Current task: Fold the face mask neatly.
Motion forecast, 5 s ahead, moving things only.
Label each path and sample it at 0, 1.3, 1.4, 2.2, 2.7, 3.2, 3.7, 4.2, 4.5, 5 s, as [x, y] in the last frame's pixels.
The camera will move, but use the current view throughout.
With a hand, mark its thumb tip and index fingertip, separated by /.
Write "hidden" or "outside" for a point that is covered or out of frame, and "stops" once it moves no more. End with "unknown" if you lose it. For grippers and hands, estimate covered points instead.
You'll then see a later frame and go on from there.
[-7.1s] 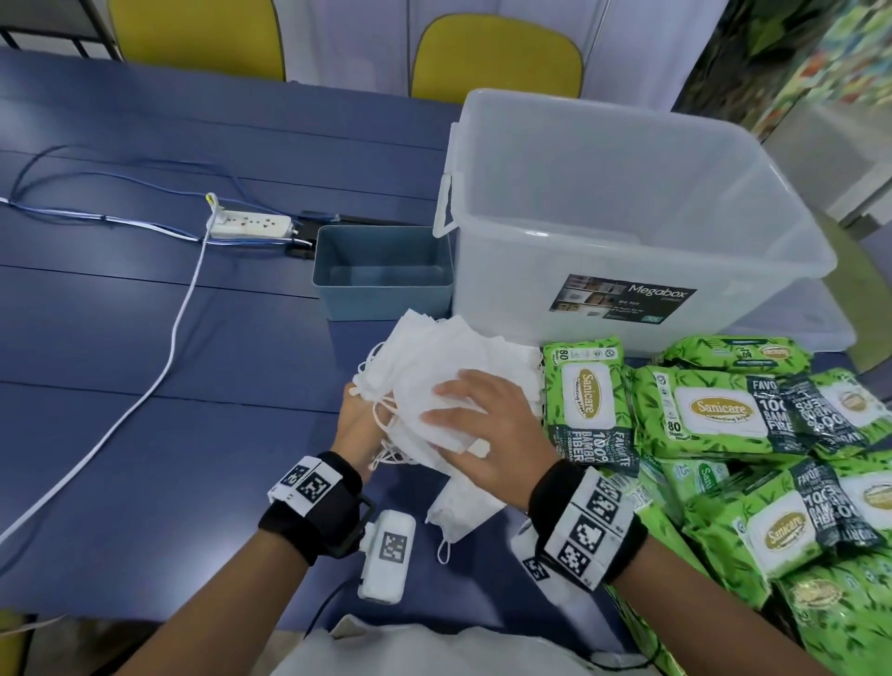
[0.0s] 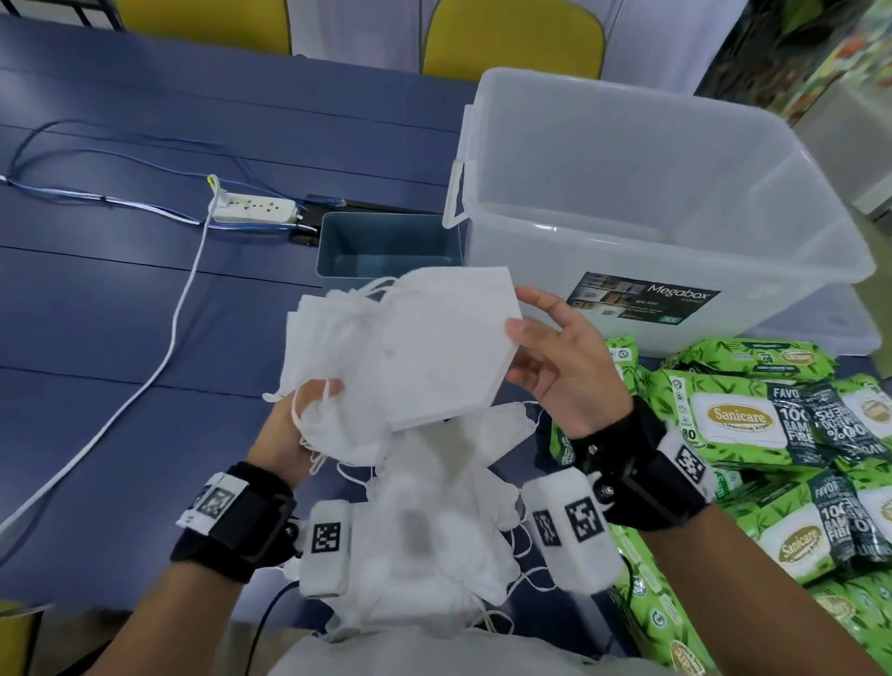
stack of folded white masks: [383, 355] [443, 359] [485, 343] [604, 367] [612, 371] [604, 379] [629, 387] [616, 383] [625, 385] [634, 390]
single small white mask: hidden hidden hidden [330, 332] [313, 398] stops
pile of loose white masks: [432, 523] [432, 523] [432, 523] [432, 523] [444, 521] [452, 506] [435, 453] [437, 445] [440, 430] [423, 405]
left hand: [329, 388]/[343, 394] [367, 315]/[415, 328] [392, 323]/[389, 323] [329, 364]/[326, 328] [466, 476]/[483, 445] [418, 619]/[474, 522] [382, 367]/[375, 353] [451, 535]/[456, 444] [451, 536]/[475, 444] [386, 350]/[363, 340]
right hand: [512, 324]/[514, 293] [456, 373]/[464, 337] [497, 358]/[492, 331] [622, 377]/[602, 353] [636, 380]/[621, 364] [625, 385]/[606, 367] [647, 394]/[630, 373] [631, 392]/[609, 363] [644, 391]/[626, 373] [653, 396]/[648, 389]

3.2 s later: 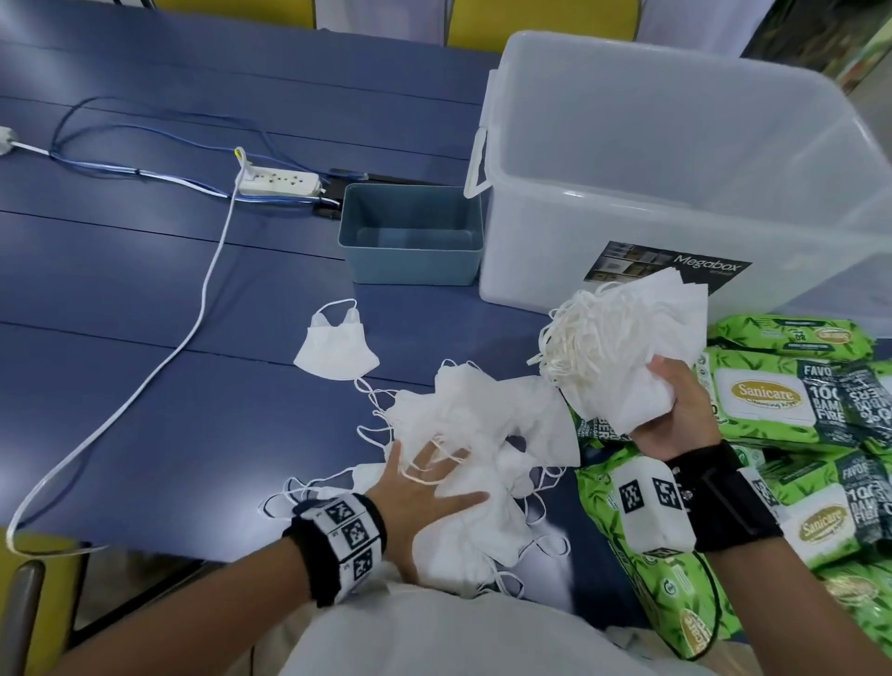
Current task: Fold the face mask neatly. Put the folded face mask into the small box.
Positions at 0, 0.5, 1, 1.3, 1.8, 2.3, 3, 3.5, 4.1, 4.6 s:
stack of folded white masks: [623, 348] [648, 357] [635, 352] [644, 354] [654, 359] [615, 356] [556, 298] [493, 275] [430, 329] [443, 338]
small blue-grey box: [411, 233] [411, 233] [411, 233] [411, 233] [411, 233] [411, 233] [407, 259] [420, 349] [416, 370] [428, 366]
pile of loose white masks: [467, 474] [451, 420] [453, 412] [456, 399] [439, 368] [479, 485] stops
left hand: [431, 576]/[488, 489] [400, 334]/[393, 322] [464, 498]/[472, 411] [465, 501]/[491, 414] [404, 316]/[382, 307] [403, 295]/[408, 265] [378, 318]/[400, 303] [425, 424]/[447, 409] [463, 414]/[453, 398] [446, 406]/[431, 420]
right hand: [644, 354]/[625, 337] [668, 363]/[650, 342] [650, 359]/[629, 334] [664, 360]/[646, 342] [673, 366]/[668, 357] [627, 367]/[634, 327] [562, 326]/[586, 231] [498, 316]/[530, 207] [450, 373]/[449, 278] [465, 378]/[449, 310]

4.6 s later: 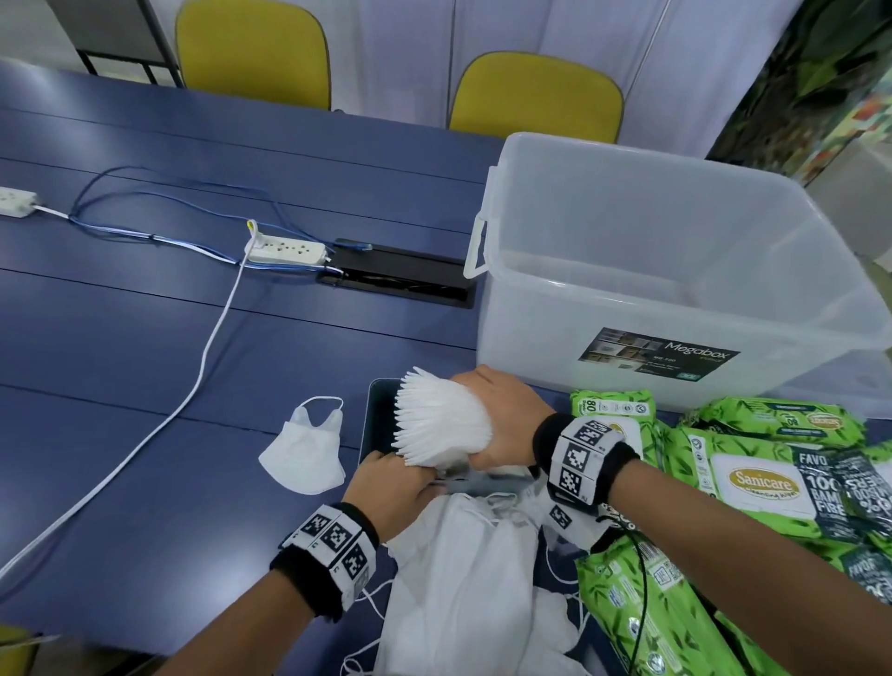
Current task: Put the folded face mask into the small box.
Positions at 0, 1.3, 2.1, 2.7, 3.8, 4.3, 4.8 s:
stack of folded white masks: [440, 418] [475, 418] [497, 414] [475, 415] [492, 410] [470, 406] [470, 406]
small blue-grey box: [425, 446] [458, 436] [458, 436] [458, 436] [458, 436] [460, 435] [438, 390]
left hand: [442, 489]/[426, 501] [477, 477]/[406, 379] [496, 486]/[429, 374] [476, 483]/[404, 397] [494, 469]/[453, 363] [449, 493]/[427, 412] [396, 432]/[375, 416]
right hand: [463, 463]/[448, 388] [474, 465]/[499, 363] [484, 452]/[528, 377] [465, 454]/[516, 392] [486, 441]/[514, 378] [526, 428]/[548, 387] [546, 512]/[542, 504]

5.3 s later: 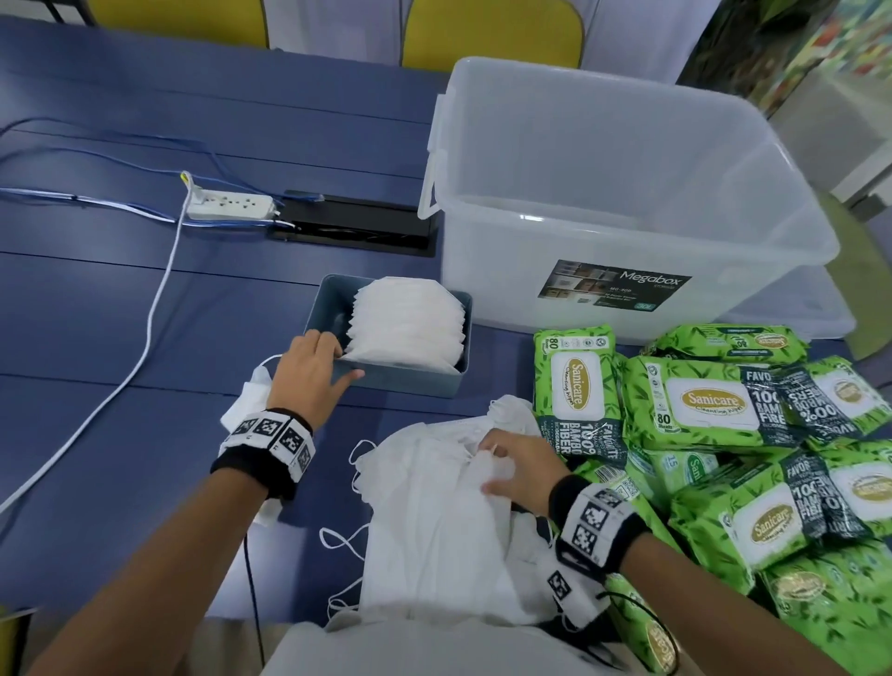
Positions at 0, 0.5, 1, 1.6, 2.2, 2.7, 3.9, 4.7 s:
pile of loose white masks: [446, 518] [468, 583] stops
bunch of long white masks: hidden [496, 434] [498, 392] [452, 421] [441, 424] [481, 416] [346, 440] [368, 426]
left hand: [356, 375]/[334, 360] [491, 448]/[485, 402] [452, 391]/[474, 393] [435, 373]/[449, 374] [435, 439]/[449, 430] [463, 449]/[450, 400] [354, 435]/[367, 425] [358, 398]/[361, 379]
right hand: [479, 487]/[477, 452] [519, 391]/[515, 371] [521, 399]/[548, 333] [463, 400]/[480, 370] [530, 382]/[529, 355] [491, 400]/[499, 396] [481, 451]/[493, 439] [450, 448]/[453, 431]

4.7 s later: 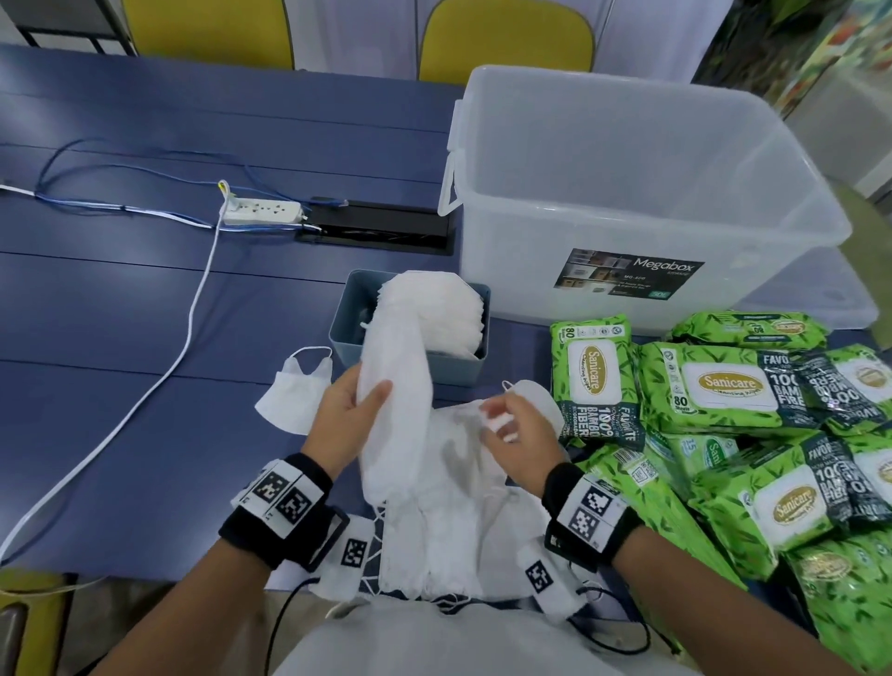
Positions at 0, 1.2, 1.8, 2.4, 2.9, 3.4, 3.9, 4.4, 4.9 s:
pile of loose white masks: [460, 509] [460, 509] [455, 471] [454, 500] stops
bunch of long white masks: [394, 404] [398, 428] [352, 417] [358, 409] [449, 383] [446, 372] [474, 400] [488, 401] [493, 406]
few long white masks: hidden hidden hidden [513, 392] [530, 377] [534, 369] [551, 378] [537, 389] [529, 380]
left hand: [385, 378]/[388, 361] [400, 396]/[398, 372] [364, 391]/[328, 347] [363, 385]/[360, 349] [443, 353]/[453, 377] [453, 347]/[442, 362] [470, 376]/[478, 374] [483, 372]/[481, 354] [482, 361]/[489, 347]
right hand: [471, 427]/[474, 411] [443, 437]/[413, 419] [505, 559]/[492, 472] [526, 435]/[540, 379] [503, 401]/[507, 371] [515, 397]/[514, 373] [543, 382]/[529, 363] [496, 389]/[534, 421] [487, 376]/[539, 419]

